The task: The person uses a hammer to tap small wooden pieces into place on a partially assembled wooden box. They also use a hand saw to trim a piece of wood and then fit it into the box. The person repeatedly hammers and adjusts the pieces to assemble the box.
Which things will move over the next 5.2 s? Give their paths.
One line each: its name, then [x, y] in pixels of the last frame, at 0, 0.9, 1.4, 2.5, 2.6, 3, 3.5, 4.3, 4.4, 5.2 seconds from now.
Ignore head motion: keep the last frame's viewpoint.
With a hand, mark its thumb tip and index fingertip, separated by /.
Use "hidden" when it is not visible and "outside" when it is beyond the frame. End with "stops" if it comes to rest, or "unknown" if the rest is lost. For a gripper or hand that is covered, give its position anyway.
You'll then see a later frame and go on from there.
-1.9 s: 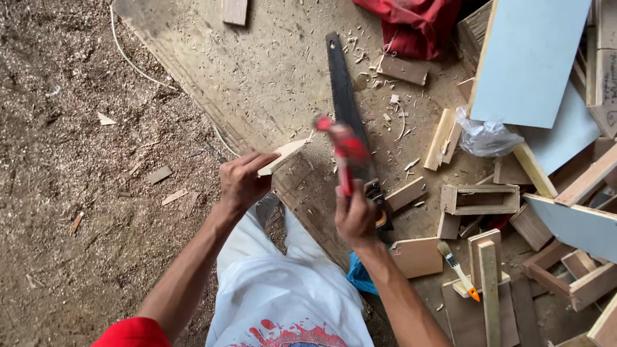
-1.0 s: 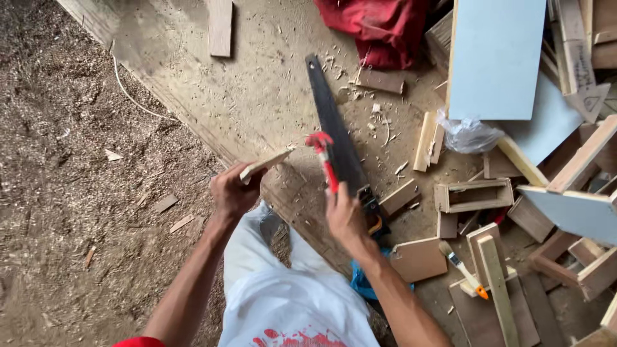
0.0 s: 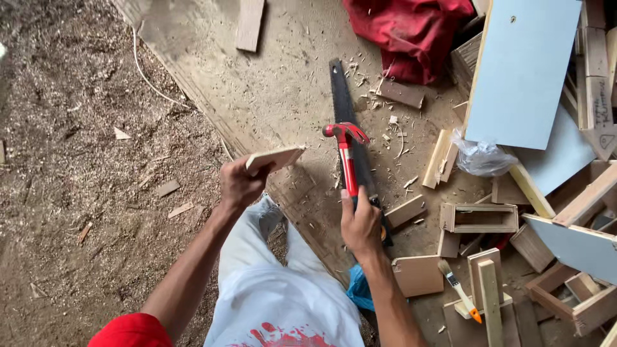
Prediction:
red claw hammer: [347, 162] [340, 161] [326, 124] stops
plywood panel with a splintered end: [276, 159] [269, 161] [426, 210] [564, 320] [579, 328] [558, 286] [575, 238] stops
small narrow wooden box: [479, 218] [479, 218] [479, 218] [479, 218] [479, 218] [479, 218] [481, 195] [547, 226] [565, 229] [516, 171]
short plywood strip: [448, 244] [448, 244] [448, 244] [448, 244] [448, 244] [448, 244] [449, 219] [524, 211] [534, 217] [485, 177]
left hand: [268, 159]/[267, 150] [268, 156]/[258, 145] [356, 157]/[348, 144] [420, 197]/[419, 177] [425, 195]/[423, 174] [427, 177]/[423, 156] [413, 168]/[421, 137] [482, 216]/[448, 212] [480, 206]/[444, 206] [440, 198]/[449, 151]
right hand: [344, 188]/[351, 183] [342, 186]/[352, 189] [396, 205]/[383, 199] [421, 248]/[415, 253] [425, 250]/[420, 254] [433, 220]/[436, 216] [443, 189]/[431, 190] [489, 230]/[469, 203] [504, 254]/[504, 212] [443, 229]/[444, 192]

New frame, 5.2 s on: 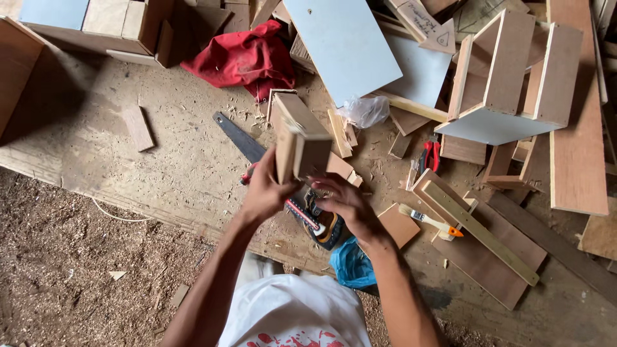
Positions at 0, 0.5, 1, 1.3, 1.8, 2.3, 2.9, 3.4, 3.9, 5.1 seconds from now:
small narrow wooden box: [301, 137] [305, 160] [326, 164] [326, 152] [321, 150] [324, 151] [357, 154] [352, 153] [279, 154] [288, 192]
short plywood strip: [284, 154] [271, 196] [289, 201] [302, 189] [307, 192] [303, 164] [327, 162] [325, 165] hidden hidden
left hand: [301, 184]/[295, 151] [265, 199]/[277, 204] [291, 189]/[306, 198] [283, 170]/[315, 185] [275, 169]/[313, 187] [284, 166]/[316, 153] [332, 166]/[312, 157] [318, 159]/[315, 153] [241, 136]/[298, 140] [224, 140]/[300, 147]
right hand: [320, 205]/[311, 178] [318, 210]/[368, 160] [338, 199]/[372, 156] [332, 195]/[371, 157] [323, 196]/[348, 177] [324, 198]/[341, 186] [372, 188]/[354, 177] [359, 187]/[345, 181] [358, 193]/[353, 179] [301, 247]/[306, 216]

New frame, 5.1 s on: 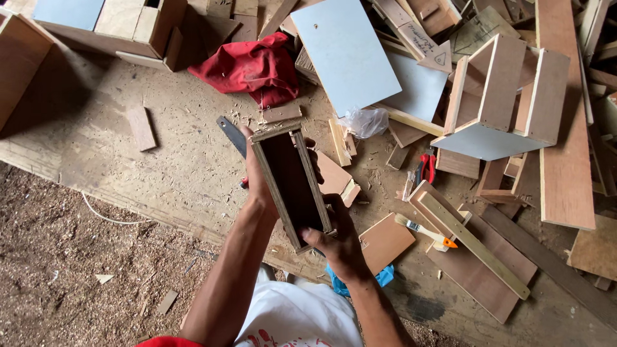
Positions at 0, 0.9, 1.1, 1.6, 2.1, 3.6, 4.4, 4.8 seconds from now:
small narrow wooden box: [291, 187] [302, 178] [305, 178] [298, 173] [296, 169] [295, 177] [289, 200] [290, 201]
short plywood strip: hidden hidden hidden hidden [318, 167] [363, 202] [343, 224] [344, 220]
left hand: [237, 131]/[306, 143] [293, 162]/[290, 151] [292, 157]/[289, 145] [287, 154]/[287, 136] [317, 202]/[282, 140] [288, 213]/[271, 153] [312, 219]/[278, 160] [308, 219]/[273, 176]
right hand: [305, 232]/[310, 205] [334, 215]/[324, 185] [328, 210]/[327, 184] [328, 219]/[324, 191] [330, 213]/[325, 188] [397, 202]/[378, 202] [351, 237]/[356, 221] [356, 233]/[359, 221]

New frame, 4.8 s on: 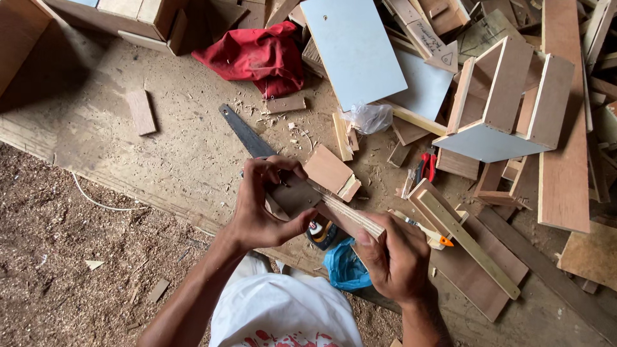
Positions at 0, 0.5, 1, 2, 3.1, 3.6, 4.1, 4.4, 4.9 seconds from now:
small narrow wooden box: [294, 195] [305, 203] [310, 200] [286, 162] [303, 177] [305, 179] [331, 205] [337, 199] [329, 226]
short plywood strip: [349, 216] [349, 209] [343, 189] [316, 236] [336, 249] [340, 224] [364, 187] [368, 178] hidden
left hand: [312, 214]/[278, 169] [317, 223]/[299, 176] [319, 226]/[314, 160] [243, 151]/[311, 154] [309, 191]/[285, 127] [298, 219]/[295, 141] [309, 244]/[326, 168] [322, 244]/[327, 173] [311, 173]/[322, 155]
right hand: [361, 229]/[363, 216] [360, 202]/[367, 218] [348, 167]/[360, 188] [297, 242]/[297, 233] [313, 242]/[303, 207] [356, 260]/[335, 202] [374, 182]/[363, 172] [371, 196]/[357, 172] [340, 198]/[333, 190]

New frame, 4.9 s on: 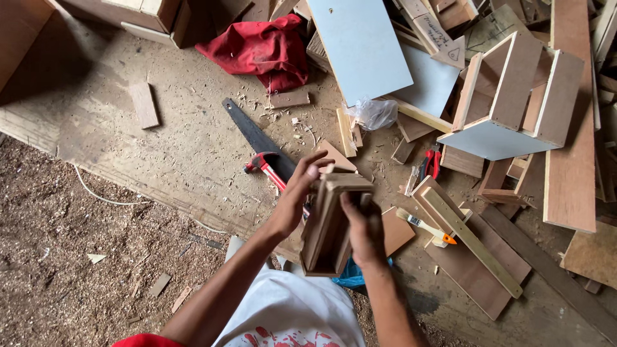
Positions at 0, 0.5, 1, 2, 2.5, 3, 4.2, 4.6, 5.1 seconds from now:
small narrow wooden box: [333, 224] [325, 223] [319, 221] [347, 220] [346, 216] [344, 222] [348, 225] [354, 221] [349, 216]
left hand: [317, 169]/[328, 151] [299, 159]/[333, 168] [285, 157]/[318, 163] [339, 172]/[350, 149] [344, 171]/[359, 147] [355, 180]/[368, 158] [360, 184]/[367, 159] [349, 216]/[351, 160] [346, 217]/[345, 163]
right hand: [345, 196]/[338, 188] [333, 193]/[325, 189] [324, 209]/[333, 167] [342, 208]/[351, 166] [351, 215]/[368, 165] [344, 216]/[359, 181] [351, 216]/[363, 181] [358, 202]/[377, 165] [358, 196]/[381, 144]

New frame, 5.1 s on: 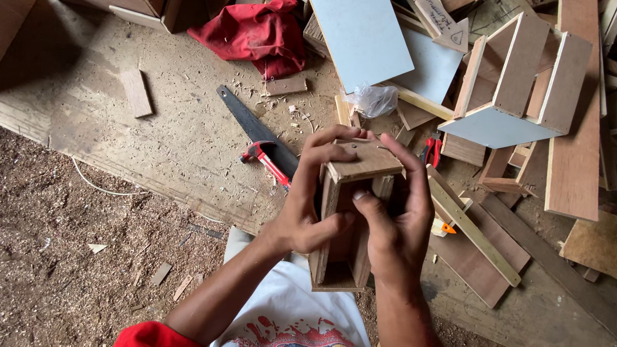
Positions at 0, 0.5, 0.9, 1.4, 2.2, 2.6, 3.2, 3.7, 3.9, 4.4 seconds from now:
red claw hammer: [273, 168] [273, 168] [273, 168] [273, 168] [268, 167] [253, 167] [264, 189] [251, 180] [232, 174] [234, 157]
small narrow wooden box: [351, 214] [348, 216] [342, 224] [280, 191] [225, 194] [237, 200] stops
short plywood strip: hidden hidden hidden [277, 168] [213, 184] [231, 187] [230, 181] stops
left hand: [347, 215]/[347, 159] [340, 215]/[347, 162] [338, 215]/[344, 163] [276, 217]/[275, 168] [241, 199]/[213, 177] [248, 201]/[224, 185] [254, 198]/[224, 184] [246, 197]/[218, 184] [245, 196]/[218, 183] [249, 200]/[218, 188]
right hand: [360, 194]/[385, 139] [358, 219]/[393, 143] [358, 223]/[388, 156] [280, 197]/[287, 170] [293, 201]/[299, 186] [281, 202]/[285, 189] [308, 223]/[305, 208] [288, 219]/[292, 207] [247, 224]/[261, 215] [232, 201]/[249, 198]

